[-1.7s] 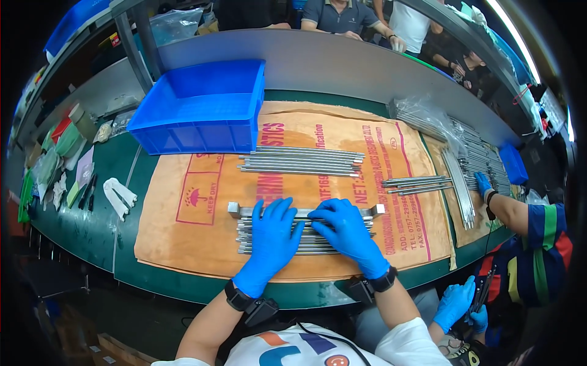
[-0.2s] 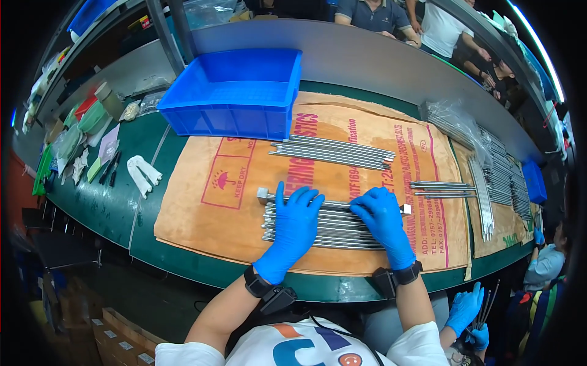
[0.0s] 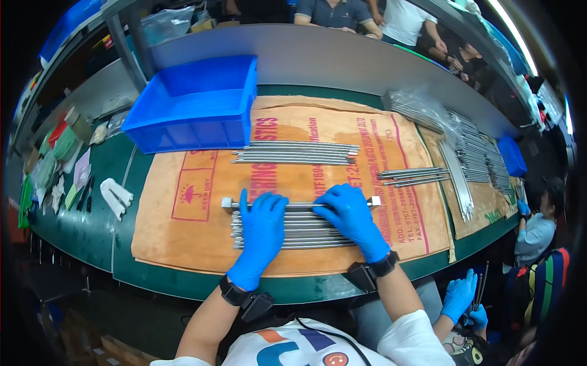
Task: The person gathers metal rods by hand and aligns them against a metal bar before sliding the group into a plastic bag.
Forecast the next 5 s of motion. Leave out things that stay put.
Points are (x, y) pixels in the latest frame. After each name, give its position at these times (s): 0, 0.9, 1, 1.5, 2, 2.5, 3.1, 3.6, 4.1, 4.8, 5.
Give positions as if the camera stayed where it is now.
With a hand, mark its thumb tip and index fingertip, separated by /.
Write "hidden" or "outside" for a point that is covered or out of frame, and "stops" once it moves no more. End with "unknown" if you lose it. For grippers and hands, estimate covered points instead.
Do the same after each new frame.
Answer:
metal rod: hidden (312, 172) (314, 183) (305, 205) (305, 212) hidden hidden hidden hidden hidden hidden
metal rod: hidden hidden hidden hidden hidden (310, 169) (305, 206) (301, 206) hidden hidden hidden
metal rod: hidden hidden hidden hidden hidden (296, 162) (296, 162) (296, 162) (296, 162) (300, 206) (302, 206)
left hand: (281, 212)/(287, 200) (300, 217)/(297, 204) (294, 212)/(293, 199) (282, 214)/(289, 198) (289, 216)/(290, 205) (299, 217)/(296, 209) (284, 211)/(290, 196) (280, 211)/(284, 201) (297, 219)/(293, 211) (287, 214)/(292, 196) (283, 216)/(290, 196)
right hand: (321, 208)/(322, 203) (329, 181)/(327, 174) (334, 191)/(333, 185) (323, 210)/(324, 202) (323, 215)/(321, 207) (317, 169)/(317, 161) (322, 211)/(322, 202) (313, 209)/(311, 201) (315, 185)/(313, 176) (323, 208)/(319, 199) (319, 210)/(315, 201)

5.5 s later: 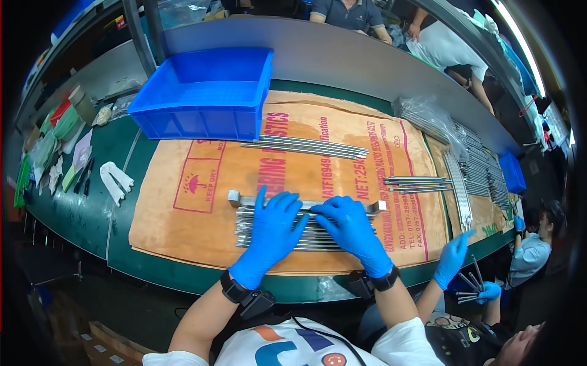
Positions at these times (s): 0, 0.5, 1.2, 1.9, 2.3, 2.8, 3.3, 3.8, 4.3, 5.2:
small bunch of metal rods: (309, 147) (309, 147) (309, 147) (309, 147) (316, 146) (299, 175) (310, 174) stops
metal rod: hidden (307, 161) (309, 204) (310, 211) hidden hidden hidden hidden hidden hidden
metal rod: hidden hidden hidden hidden hidden hidden (314, 172) (307, 202) (306, 205) hidden
left hand: (300, 215)/(299, 204) (310, 222)/(304, 209) (285, 214)/(295, 192) (305, 217)/(303, 205) (309, 218)/(307, 206) (306, 217)/(303, 205) (305, 215)/(304, 200) (281, 211)/(284, 188) (292, 211)/(288, 199) (297, 212)/(295, 188)
right hand: (319, 215)/(317, 205) (322, 164)/(323, 158) (330, 208)/(329, 199) (326, 214)/(326, 207) (318, 151)/(314, 139) (316, 181)/(309, 171) (321, 181)/(318, 175) (308, 207)/(306, 196) (307, 213)/(304, 204) (312, 205)/(306, 195)

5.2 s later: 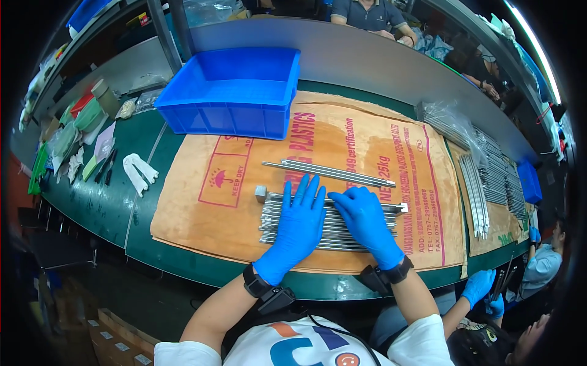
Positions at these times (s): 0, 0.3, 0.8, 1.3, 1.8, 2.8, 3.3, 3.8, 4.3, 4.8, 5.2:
metal rod: hidden hidden hidden (332, 183) (339, 190) (330, 210) hidden hidden hidden hidden hidden
metal rod: hidden hidden hidden hidden (340, 182) (340, 182) (344, 176) (332, 203) (331, 203) hidden hidden
left hand: (322, 211)/(322, 187) (323, 210)/(320, 189) (320, 214)/(318, 200) (322, 213)/(320, 202) (330, 213)/(324, 185) (328, 218)/(325, 200) (330, 218)/(328, 198) (328, 217)/(324, 193) (323, 214)/(317, 193) (326, 218)/(325, 205) (325, 213)/(324, 195)
right hand: (337, 205)/(332, 195) (336, 209)/(331, 196) (329, 214)/(325, 203) (340, 185)/(341, 181) (352, 198)/(350, 190) (340, 214)/(340, 206) (356, 187)/(357, 180) (340, 208)/(339, 199) (334, 208)/(333, 199) (349, 184)/(347, 177) (352, 189)/(350, 179)

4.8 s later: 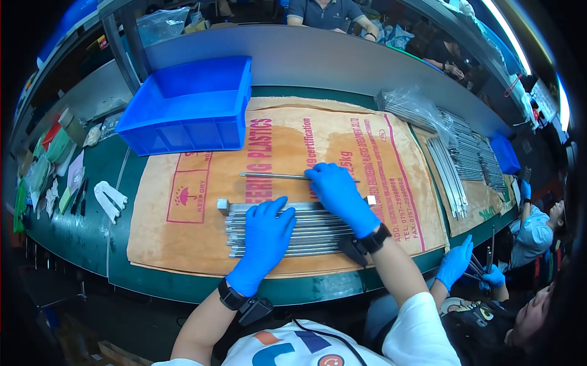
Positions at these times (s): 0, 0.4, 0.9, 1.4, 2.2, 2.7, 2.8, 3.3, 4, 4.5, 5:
large group of metal rods: (297, 233) (297, 233) (297, 233) (297, 233) (297, 233) (299, 233) (298, 234) (297, 226) (300, 231) (353, 220) (388, 192)
metal rod: (301, 178) (306, 183) (291, 205) (300, 204) hidden hidden hidden hidden hidden hidden hidden
left hand: (292, 222)/(290, 209) (290, 216)/(286, 199) (291, 219)/(283, 198) (289, 220)/(282, 200) (275, 230)/(276, 211) (283, 262)/(281, 216) (284, 262)/(279, 216) (280, 254)/(278, 207) (234, 212)/(237, 203) (308, 213)/(306, 202) (362, 182)/(357, 174)
right hand: (313, 184)/(310, 177) (315, 189)/(312, 179) (306, 209)/(303, 200) (303, 212)/(301, 202) (286, 240)/(296, 213) (299, 259)/(302, 214) (301, 259)/(304, 215) (300, 252)/(295, 205) (305, 253)/(302, 207) (361, 240)/(358, 198) (392, 211)/(393, 173)

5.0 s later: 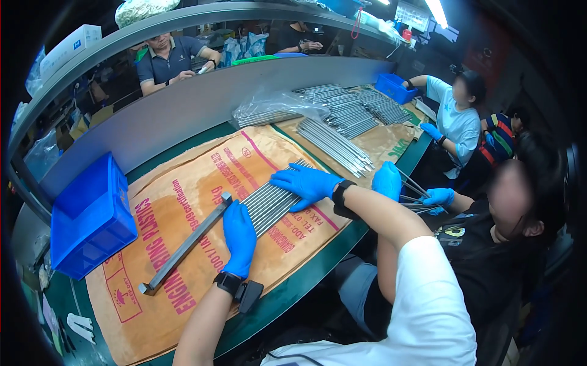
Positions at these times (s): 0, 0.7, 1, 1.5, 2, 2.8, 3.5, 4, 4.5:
large group of metal rods: (272, 200) (275, 183) (276, 183) (272, 181) stops
left hand: (244, 207)/(239, 201) (240, 183)/(235, 182) (239, 188)/(236, 183) (190, 250)/(199, 244) (192, 274)/(197, 266) (192, 276)/(195, 266) unknown
right hand: (291, 212)/(271, 180) (291, 194)/(275, 165) (290, 192)/(279, 164) (217, 290)/(198, 276) (206, 287)/(200, 279) unknown

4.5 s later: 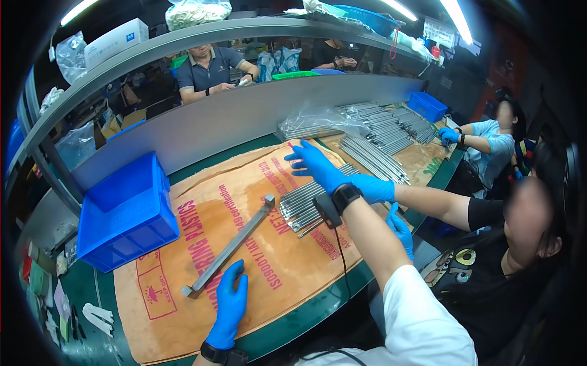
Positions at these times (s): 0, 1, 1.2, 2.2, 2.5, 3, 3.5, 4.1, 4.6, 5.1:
left hand: (244, 277)/(240, 263) (250, 288)/(246, 277) (250, 289)/(245, 277) (243, 291)/(239, 278) (240, 290)/(238, 276) unknown
right hand: (293, 147)/(294, 145) (236, 272)/(236, 274) (235, 273)/(234, 274) (235, 273)/(236, 275) (235, 276)/(236, 276) (236, 275)/(237, 276) (234, 276)/(235, 276) (257, 209)/(247, 199) (329, 122)/(335, 124) (334, 121)/(331, 124)

